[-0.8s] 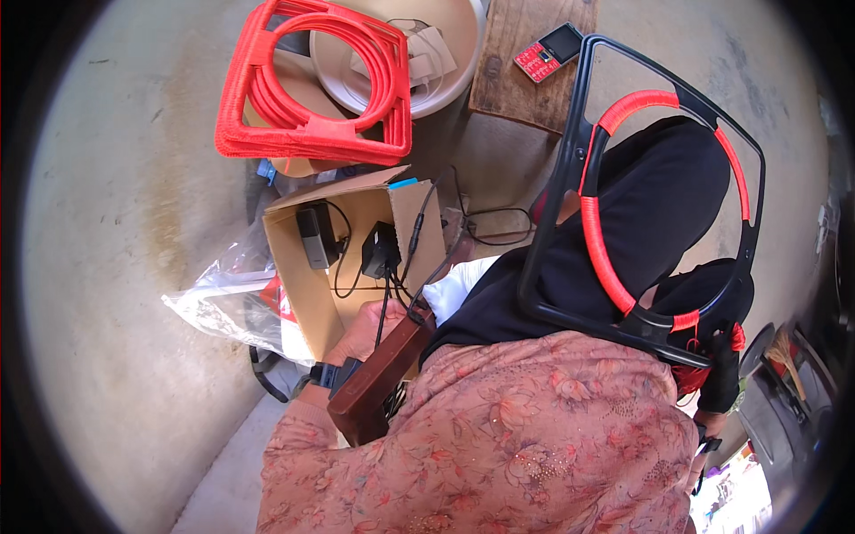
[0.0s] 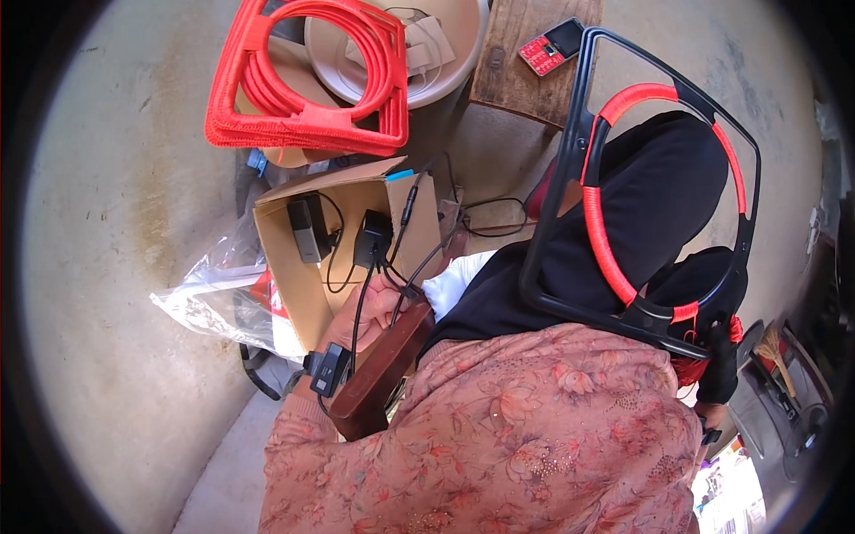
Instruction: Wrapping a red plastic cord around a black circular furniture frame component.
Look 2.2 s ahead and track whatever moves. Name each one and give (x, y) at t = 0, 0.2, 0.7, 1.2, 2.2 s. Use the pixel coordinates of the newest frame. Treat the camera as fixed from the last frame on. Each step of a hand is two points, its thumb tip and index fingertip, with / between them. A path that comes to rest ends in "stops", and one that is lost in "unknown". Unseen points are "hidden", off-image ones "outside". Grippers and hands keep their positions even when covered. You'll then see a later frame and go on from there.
thin black cable: (418, 270) (422, 266) (424, 276) (432, 300) (430, 295)
left hand: (386, 291)/(401, 284) (396, 299)/(407, 282) (386, 300)/(402, 289) (361, 328)/(376, 324) (388, 313)/(394, 311)

